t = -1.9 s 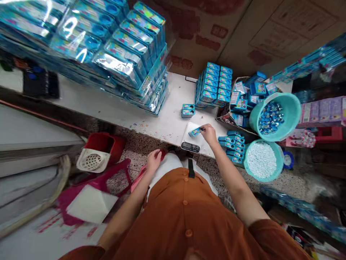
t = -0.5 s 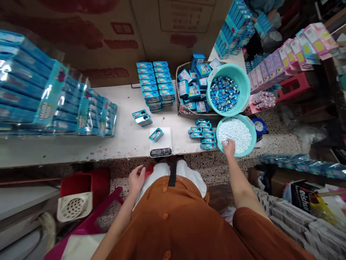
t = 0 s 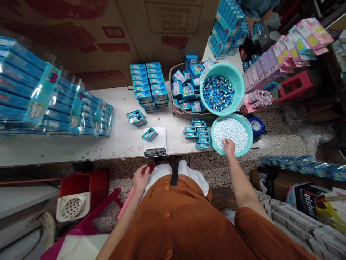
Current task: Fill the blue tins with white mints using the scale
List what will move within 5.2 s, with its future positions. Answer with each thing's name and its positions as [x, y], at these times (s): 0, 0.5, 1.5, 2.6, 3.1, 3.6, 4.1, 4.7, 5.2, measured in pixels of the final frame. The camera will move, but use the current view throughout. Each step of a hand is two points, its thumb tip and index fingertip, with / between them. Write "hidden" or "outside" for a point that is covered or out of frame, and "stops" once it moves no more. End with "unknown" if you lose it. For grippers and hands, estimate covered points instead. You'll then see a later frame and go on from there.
blue mint tin: [149, 134] [149, 134] [149, 134] [149, 134] [149, 134] [149, 134] [149, 134] [145, 132] [140, 122]
left hand: [148, 168]/[148, 166] [149, 167]/[149, 165] [130, 168]/[132, 167] [122, 171]/[125, 169] [122, 172]/[125, 170] [122, 172]/[125, 170] [121, 165]/[123, 162] [143, 133]/[142, 130] [138, 125]/[137, 121]
right hand: [223, 141]/[223, 139] [226, 140]/[227, 139] [152, 132]/[151, 130] [151, 132]/[149, 130] [150, 132]/[149, 130] [148, 128]/[148, 127] [148, 125]/[149, 125] [174, 149]/[177, 147] [183, 161]/[185, 159]

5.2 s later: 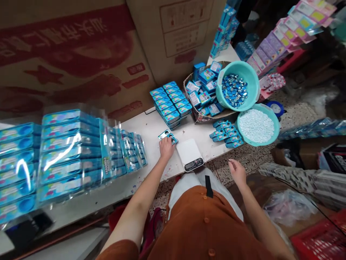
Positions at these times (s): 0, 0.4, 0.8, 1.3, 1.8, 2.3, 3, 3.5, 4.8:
blue mint tin: [215, 134] [215, 134] [215, 134] [206, 137] [189, 148] stops
left hand: [175, 143]/[172, 140] [174, 139]/[169, 132] [216, 138]/[217, 129] [206, 141]/[204, 135] [192, 152]/[187, 147] [191, 161]/[181, 155] [189, 171]/[181, 169] [193, 173]/[186, 171] [195, 179]/[189, 176]
right hand: [230, 163]/[228, 160] [235, 163]/[232, 161] [244, 152]/[241, 150] [252, 154]/[249, 152] [252, 151]/[249, 149] [255, 151]/[251, 149] [255, 149]/[251, 147] [250, 135]/[249, 133] [211, 140]/[209, 139]

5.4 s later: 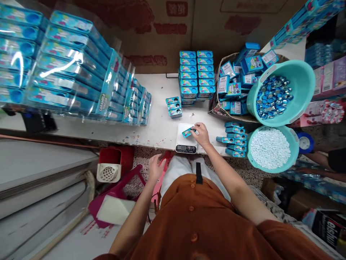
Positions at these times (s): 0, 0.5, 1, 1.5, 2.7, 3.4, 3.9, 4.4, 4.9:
blue mint tin: [189, 132] [189, 132] [189, 132] [189, 130] [175, 117] stops
blue mint tin: [222, 139] [222, 139] [222, 139] [222, 139] [226, 139] [187, 137] stops
left hand: [164, 159]/[162, 156] [166, 157]/[164, 153] [176, 158]/[174, 154] [191, 134]/[189, 128] [227, 145]/[231, 135] [188, 142]/[186, 136] [185, 147]/[180, 134] [170, 158]/[166, 149] [168, 156]/[164, 149]
right hand: [192, 130]/[191, 129] [215, 135]/[214, 134] [254, 154]/[257, 152] [253, 155]/[257, 152] [248, 165]/[251, 162] [244, 160]/[246, 156] [240, 165]/[243, 160] [231, 165]/[234, 161] [227, 166]/[231, 162]

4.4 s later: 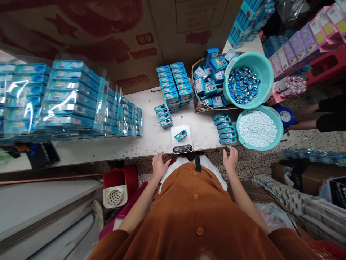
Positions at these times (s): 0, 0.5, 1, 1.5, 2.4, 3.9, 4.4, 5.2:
left hand: [169, 159]/[163, 152] [166, 158]/[162, 152] [169, 160]/[164, 155] [178, 168]/[173, 164] [176, 162]/[174, 158] [161, 163]/[159, 161] stops
right hand: [225, 150]/[227, 146] [222, 152]/[224, 148] [252, 136]/[257, 133] [249, 126]/[252, 127] [279, 123]/[269, 127] [190, 116]/[187, 123] stops

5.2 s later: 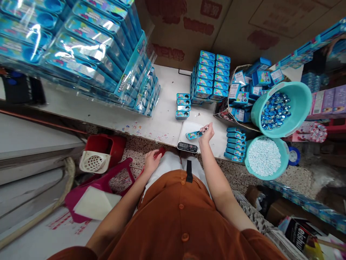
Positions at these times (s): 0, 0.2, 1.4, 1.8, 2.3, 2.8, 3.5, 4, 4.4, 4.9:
left hand: [161, 154]/[160, 152] [161, 154]/[160, 151] [163, 152]/[162, 150] [162, 153]/[161, 150] [162, 153]/[161, 150] [162, 153]/[161, 150] [192, 137]/[192, 134] [198, 136]/[197, 134] [201, 138]/[199, 134] [196, 153]/[194, 150]
right hand: [213, 123]/[206, 129] [213, 123]/[207, 129] [216, 124]/[209, 129] [214, 124]/[206, 129] [211, 124]/[203, 128] [212, 126]/[203, 129] [232, 150]/[224, 151] [264, 167]/[258, 165] [253, 158]/[257, 159] [266, 157]/[263, 161]

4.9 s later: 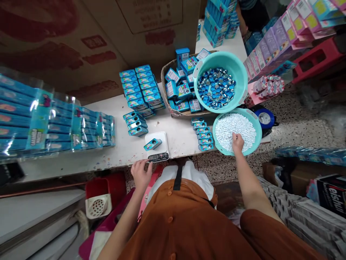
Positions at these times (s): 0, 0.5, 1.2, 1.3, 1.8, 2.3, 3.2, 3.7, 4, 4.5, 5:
left hand: [151, 162]/[151, 160] [150, 159]/[150, 157] [120, 168]/[122, 165] [118, 168]/[121, 166] [115, 168]/[118, 165] [115, 167]/[118, 165] [116, 166]/[119, 165] [117, 166]/[121, 164] [119, 165]/[122, 163] [130, 164]/[132, 162] [150, 165]/[151, 164]
right hand: [233, 132]/[234, 138] [208, 135]/[208, 135] [167, 131]/[164, 134] [164, 130]/[161, 134] [158, 131]/[153, 137] [157, 132]/[150, 137] [154, 138]/[151, 138] [155, 140]/[152, 142] [163, 140]/[161, 140] [222, 141]/[224, 139] [221, 138]/[221, 136]

